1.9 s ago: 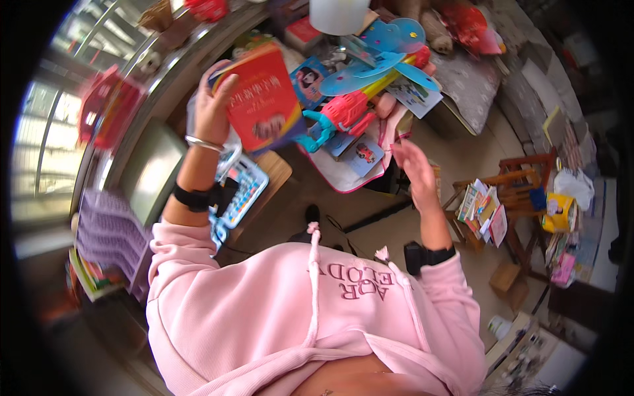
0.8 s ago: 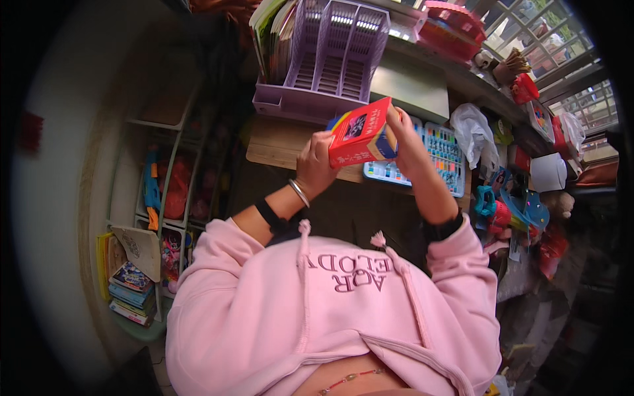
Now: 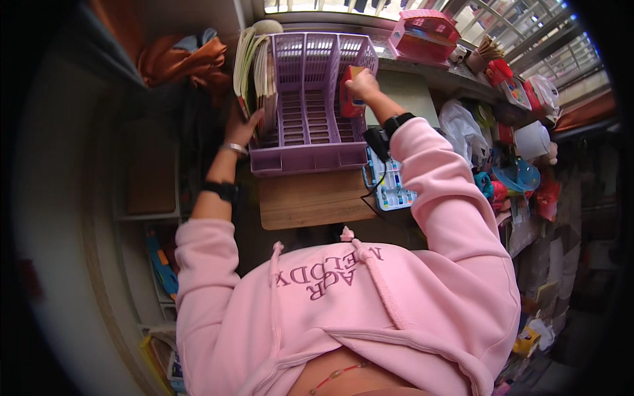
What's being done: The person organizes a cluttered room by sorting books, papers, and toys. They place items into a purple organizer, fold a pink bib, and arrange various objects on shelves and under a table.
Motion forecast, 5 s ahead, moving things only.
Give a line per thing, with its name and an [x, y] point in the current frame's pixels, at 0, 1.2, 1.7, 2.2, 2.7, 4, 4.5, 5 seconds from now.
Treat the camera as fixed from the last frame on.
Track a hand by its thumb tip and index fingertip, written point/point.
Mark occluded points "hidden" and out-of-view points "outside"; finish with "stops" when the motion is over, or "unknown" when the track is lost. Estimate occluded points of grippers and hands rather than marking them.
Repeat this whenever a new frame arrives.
thick red dictionary: [353, 91] [443, 92] [437, 92] stops
left hand: [262, 110]/[246, 95] [276, 168]/[261, 164] [337, 150]/[325, 146] [571, 212]/[562, 210] [500, 290]/[501, 282] [465, 316]/[466, 316] [488, 292]/[479, 296] [468, 273]/[463, 272]
right hand: [348, 82]/[368, 73] [442, 92]/[451, 89] [428, 86]/[438, 86] [474, 106]/[466, 103] [491, 232]/[493, 229] [468, 351]/[463, 347] [486, 321]/[482, 320] [465, 278]/[467, 280]

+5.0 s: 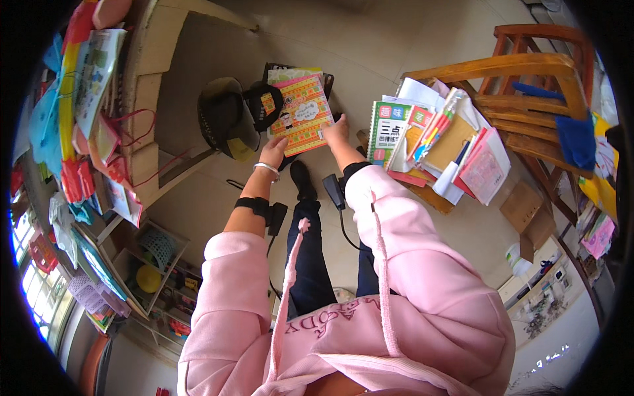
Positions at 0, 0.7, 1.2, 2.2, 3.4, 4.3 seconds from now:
stack of pink and yellow storybooks: [300, 114] [279, 139] [278, 167] [255, 218] [199, 378] [173, 364]
left hand: [285, 138]/[285, 138] [267, 147]/[273, 145] [227, 182]/[240, 176] [243, 242]/[246, 229] [221, 386]/[211, 387] [180, 365]/[177, 369]
right hand: [322, 123]/[341, 112] [298, 142]/[312, 126] [325, 155]/[322, 151] [279, 192]/[280, 185] [185, 378]/[189, 372] [162, 362]/[164, 360]

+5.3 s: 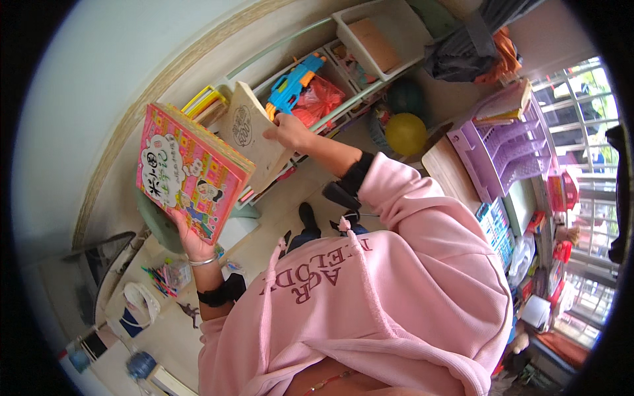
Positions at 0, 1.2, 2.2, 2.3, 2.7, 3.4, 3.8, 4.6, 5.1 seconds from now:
stack of pink and yellow storybooks: [191, 170] [444, 186] [435, 175] [432, 173] [445, 177] stops
worn beige book: [253, 134] [464, 160] hidden hidden hidden hidden hidden hidden hidden
left hand: [173, 210]/[185, 188] [433, 178]/[432, 168] [418, 167]/[409, 170] [415, 164]/[407, 170] [429, 142]/[426, 141] [431, 390]/[438, 391] [445, 357]/[447, 358] [417, 362]/[415, 361] [385, 371]/[386, 365]
right hand: [264, 135]/[274, 132] [445, 215]/[447, 203] [441, 201]/[431, 204] [435, 199]/[424, 205] [460, 233]/[456, 233] [446, 366]/[450, 352] [453, 359]/[456, 349] [369, 388]/[369, 387] [372, 378]/[369, 375]

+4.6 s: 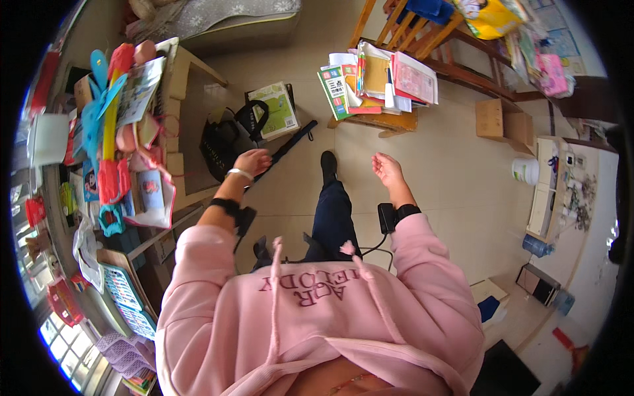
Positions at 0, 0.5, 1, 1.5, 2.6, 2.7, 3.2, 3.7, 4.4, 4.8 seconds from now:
green spiral workbook: [335, 92] [333, 94] [331, 83] [323, 86] [159, 174] [156, 188] [146, 311] [154, 374] outside [120, 383]
pink spiral workbook: [353, 87] [353, 87] [358, 89] [347, 82] hidden hidden [152, 285] [179, 325] [171, 378] [117, 355]
white worksheet with wavy lines: [343, 60] [343, 60] [343, 60] [343, 60] [301, 31] [297, 34] [200, 170] [162, 332] [166, 392] [167, 364]
left hand: [263, 150]/[265, 151] [338, 109]/[330, 114] [326, 100]/[322, 95] [324, 99]/[324, 95] [182, 174]/[193, 157] [181, 184]/[191, 170] [175, 285]/[183, 282] [193, 361]/[181, 358] [182, 395]/outside [177, 370]/[174, 367]
right hand: [377, 153]/[376, 152] [367, 114]/[366, 119] [372, 116]/[369, 116] [362, 110]/[362, 107] [339, 5]/[334, 7] [329, 7]/[324, 12] [176, 165]/[175, 159] [157, 331]/[148, 321] [152, 388]/[153, 386] [106, 373]/[107, 371]

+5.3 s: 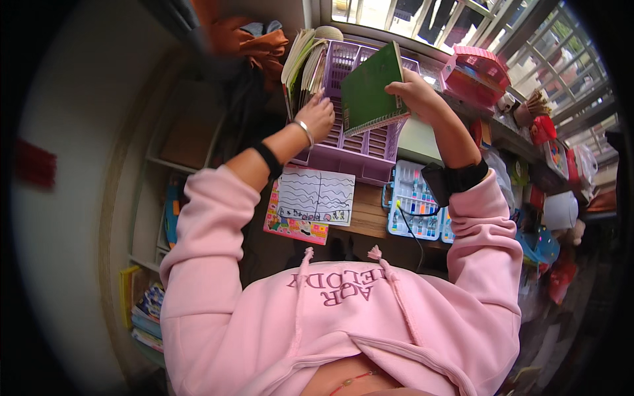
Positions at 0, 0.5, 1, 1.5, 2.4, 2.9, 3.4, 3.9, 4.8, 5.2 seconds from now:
green spiral workbook: [372, 89] [337, 50] [317, 68] hidden hidden hidden hidden hidden hidden hidden
white worksheet with wavy lines: [316, 196] [316, 196] [316, 196] [316, 196] [317, 200] [349, 100] [339, 38] [306, 45] hidden hidden
left hand: [324, 126]/[327, 117] [304, 113]/[311, 98] [308, 117]/[310, 106] [296, 122]/[289, 107] [278, 190]/[280, 188] [312, 128]/[310, 114] [301, 117]/[300, 106] [305, 112]/[303, 92] [304, 120]/[304, 117] [304, 126]/[300, 127]
right hand: [387, 86]/[384, 81] [346, 43]/[347, 45] [313, 51]/[315, 51] [312, 86]/[326, 67] [346, 202]/[360, 200] [375, 92]/[379, 97] [366, 11]/[371, 21] [313, 13]/[321, 10] [293, 45]/[312, 33] [298, 81]/[298, 85]

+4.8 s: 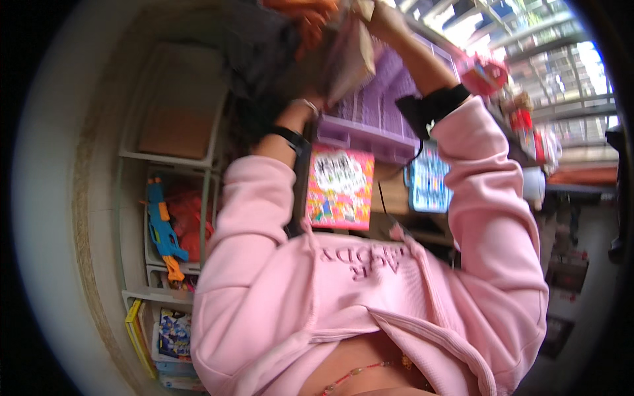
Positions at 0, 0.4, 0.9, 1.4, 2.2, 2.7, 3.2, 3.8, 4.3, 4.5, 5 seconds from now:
thin pink exercise booklet: hidden hidden hidden [448, 337] [448, 337] [448, 337] [448, 337] [443, 338] [446, 336] [450, 335] [465, 330]
left hand: [329, 96]/[325, 93] [329, 103]/[317, 103] [288, 183]/[288, 188] [300, 192]/[288, 178] [460, 290]/[453, 292] [451, 265]/[447, 269] [457, 285]/[454, 288] [468, 296]/[465, 299] [444, 333]/[449, 327] [445, 333]/[451, 326] [468, 321]/[462, 325]
right hand: [355, 17]/[369, 8] [378, 63]/[361, 63] [378, 218]/[373, 218] [419, 273]/[415, 272] [440, 307]/[437, 305] [429, 320]/[427, 319] [445, 300]/[443, 301] [437, 344]/[434, 346] [439, 345]/[438, 346] [448, 345]/[448, 346] [452, 336]/[457, 333]

